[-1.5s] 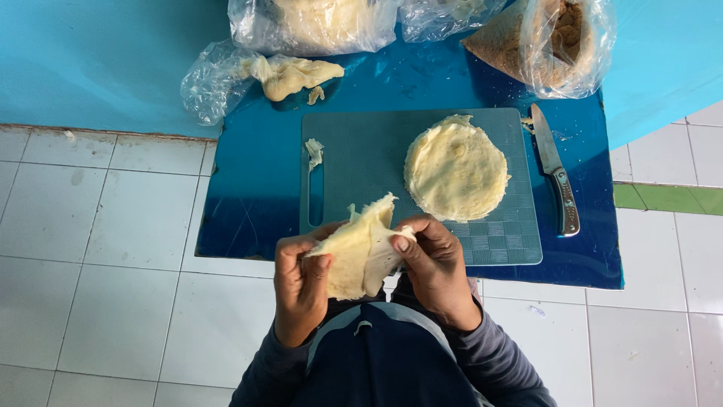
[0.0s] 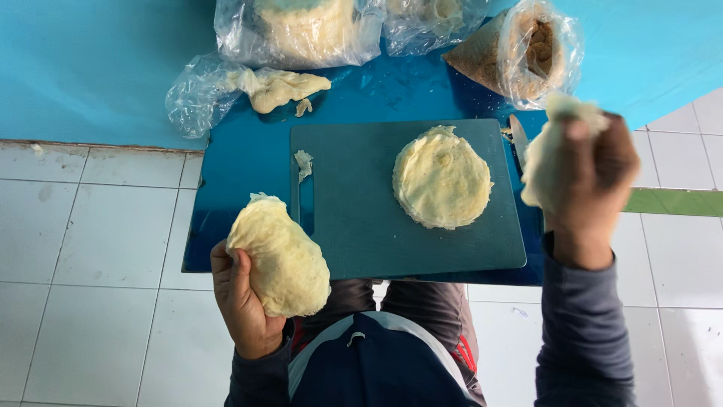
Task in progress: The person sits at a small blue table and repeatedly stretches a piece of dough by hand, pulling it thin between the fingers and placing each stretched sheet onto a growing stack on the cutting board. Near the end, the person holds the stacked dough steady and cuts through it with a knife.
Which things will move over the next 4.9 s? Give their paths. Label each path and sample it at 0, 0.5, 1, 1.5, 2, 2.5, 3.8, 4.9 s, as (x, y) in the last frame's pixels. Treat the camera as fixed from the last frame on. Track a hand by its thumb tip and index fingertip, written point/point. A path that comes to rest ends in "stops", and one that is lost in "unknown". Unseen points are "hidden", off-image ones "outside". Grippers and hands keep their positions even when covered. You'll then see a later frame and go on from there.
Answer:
bunch of round dough sheets: (279, 259) (288, 259) (361, 237) (367, 230) (365, 233) (363, 240) (353, 264) (335, 254)
thin round dough sheet: (554, 153) (441, 176) stops
left hand: (233, 254)/(237, 241) (246, 253)/(249, 245) (320, 237)/(337, 220) (343, 258)/(349, 219) (361, 271)/(349, 221) (351, 261)/(346, 222) (338, 262)/(341, 249) (318, 256)/(317, 249)
right hand: (570, 127)/(555, 129) (436, 205)/(423, 178) (380, 276)/(389, 240) (365, 284)/(373, 262) (372, 271)/(371, 264) (384, 253)/(385, 241) (385, 253)/(385, 241) (400, 234)/(399, 229)

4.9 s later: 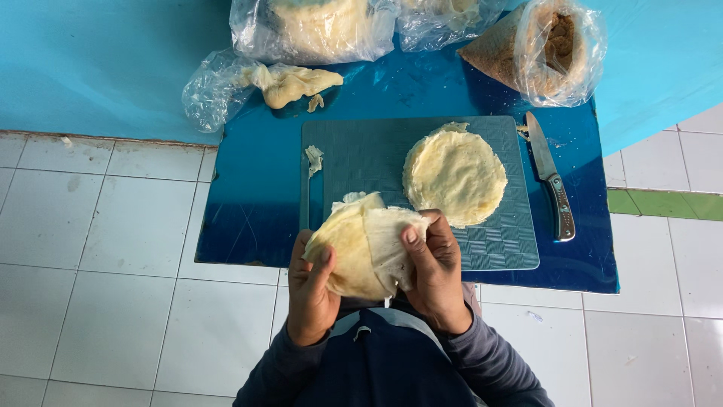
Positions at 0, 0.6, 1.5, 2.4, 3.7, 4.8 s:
bunch of round dough sheets: (345, 251) (324, 246) (303, 256) (368, 233) stops
thin round dough sheet: (395, 243) (414, 248) (457, 174) stops
left hand: (327, 252)/(327, 246) (284, 247)/(289, 221) (262, 249)/(269, 222) (335, 247)/(355, 219) (371, 280)/(359, 233) (362, 281)/(353, 230)
right hand: (410, 233)/(410, 227) (459, 230)/(453, 219) (432, 192)/(434, 177) (381, 283)/(388, 252) (384, 278)/(378, 273) (394, 266)/(391, 260)

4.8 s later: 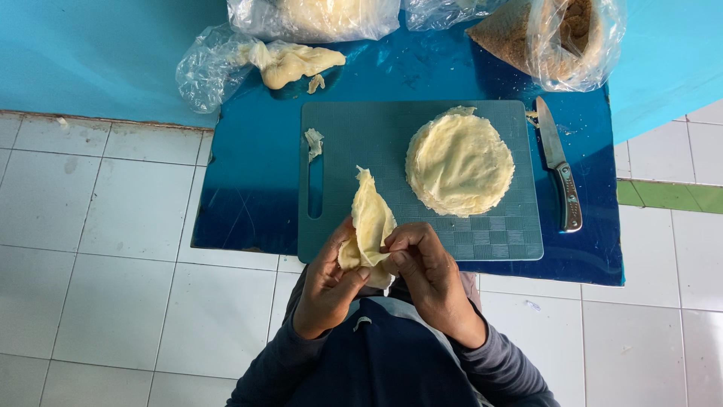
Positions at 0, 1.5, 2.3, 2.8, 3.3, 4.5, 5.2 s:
bunch of round dough sheets: (368, 226) (344, 250) (277, 252) (279, 243) (297, 243) (370, 221) (365, 222)
thin round dough sheet: hidden (409, 241) (489, 256) (580, 92) (463, 160) stops
left hand: (363, 270)/(354, 218) (314, 251)/(315, 211) (240, 244)/(248, 205) (247, 244)/(252, 204) (267, 243)/(266, 206) (364, 253)/(355, 199) (355, 265)/(335, 215)
right hand: (396, 255)/(394, 249) (447, 210)/(438, 211) (533, 226)/(517, 212) (558, 106)/(556, 104) (446, 198)/(441, 174) (394, 251)/(386, 243) (374, 279)/(383, 259)

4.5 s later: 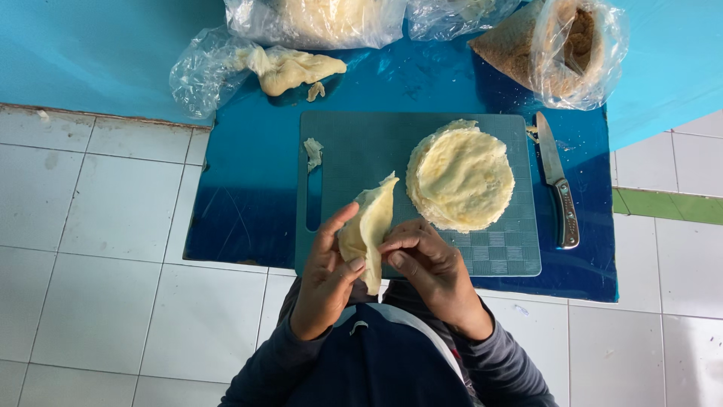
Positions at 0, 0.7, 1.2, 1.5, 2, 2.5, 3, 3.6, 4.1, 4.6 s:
bunch of round dough sheets: (368, 230) (363, 230) (364, 228) (356, 221) (359, 211) (359, 219) (361, 226) (344, 235) (320, 209) (315, 221)
small bunch of dough sheets: hidden hidden hidden hidden hidden hidden hidden (386, 237) (415, 250) (420, 257)
left hand: (361, 262)/(353, 206) (352, 273)/(332, 223) (358, 268)/(334, 217) (351, 253)/(319, 216) (352, 255)/(346, 232) (350, 258)/(345, 251) (353, 263)/(345, 261) (315, 249)/(319, 249) (265, 190)/(297, 178) (343, 240)/(319, 207)
right hand: (391, 261)/(384, 252) (371, 288)/(381, 269) (378, 274)/(374, 267) (371, 270)/(366, 256) (359, 253)/(364, 229) (358, 271)/(367, 250) (376, 255)/(374, 248) (412, 229)/(402, 216) (453, 227)/(442, 213) (453, 208)/(449, 188)

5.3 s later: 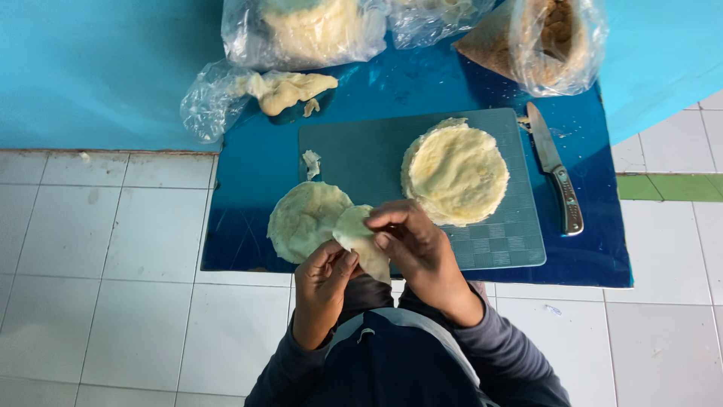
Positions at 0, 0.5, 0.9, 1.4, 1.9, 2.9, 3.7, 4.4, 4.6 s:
small bunch of dough sheets: (364, 239) (366, 235) (367, 239) (364, 244) (369, 248) (371, 256) (379, 252) (381, 256) (354, 260)
left hand: (351, 256)/(358, 243) (371, 264)/(371, 250) (370, 269)/(368, 262) (366, 264)/(353, 258) (366, 266)/(359, 251) (351, 256)/(347, 241) (354, 260)/(343, 256) (379, 269)/(379, 247) (347, 254)/(355, 249)
right hand: (380, 239)/(372, 223) (388, 276)/(387, 252) (399, 263)/(395, 256) (391, 267)/(389, 261) (393, 255)/(401, 249) (391, 248)/(394, 225) (410, 261)/(405, 242) (407, 261)/(407, 256) (427, 250)/(424, 246)

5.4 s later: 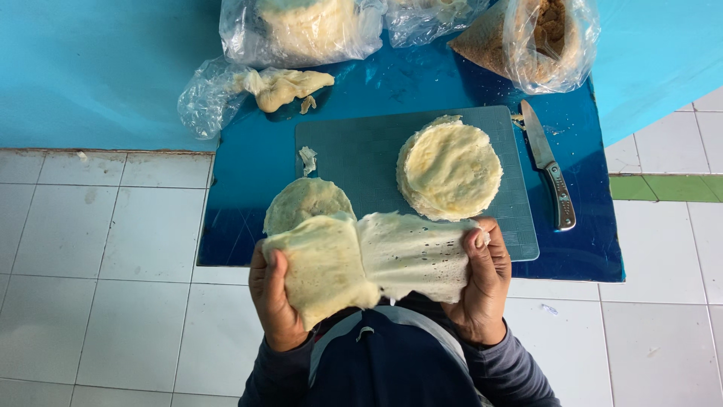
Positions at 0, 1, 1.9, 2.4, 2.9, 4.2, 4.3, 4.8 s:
small bunch of dough sheets: (321, 267) (270, 274) (355, 276) (363, 294) (369, 279) (381, 249) stops
thin round dough sheet: (416, 256) (455, 169) stops
left hand: (273, 254)/(286, 245) (239, 262)/(249, 252) (321, 253)/(338, 250) (324, 272)/(362, 259) (375, 297)/(360, 263) (371, 259)/(378, 256) (371, 258)/(378, 255) (375, 272)/(375, 255)
right hand: (479, 234)/(469, 232) (439, 189)/(432, 173) (389, 262)/(376, 240) (397, 274)/(390, 269) (386, 271)/(384, 257) (396, 260)/(392, 255) stops

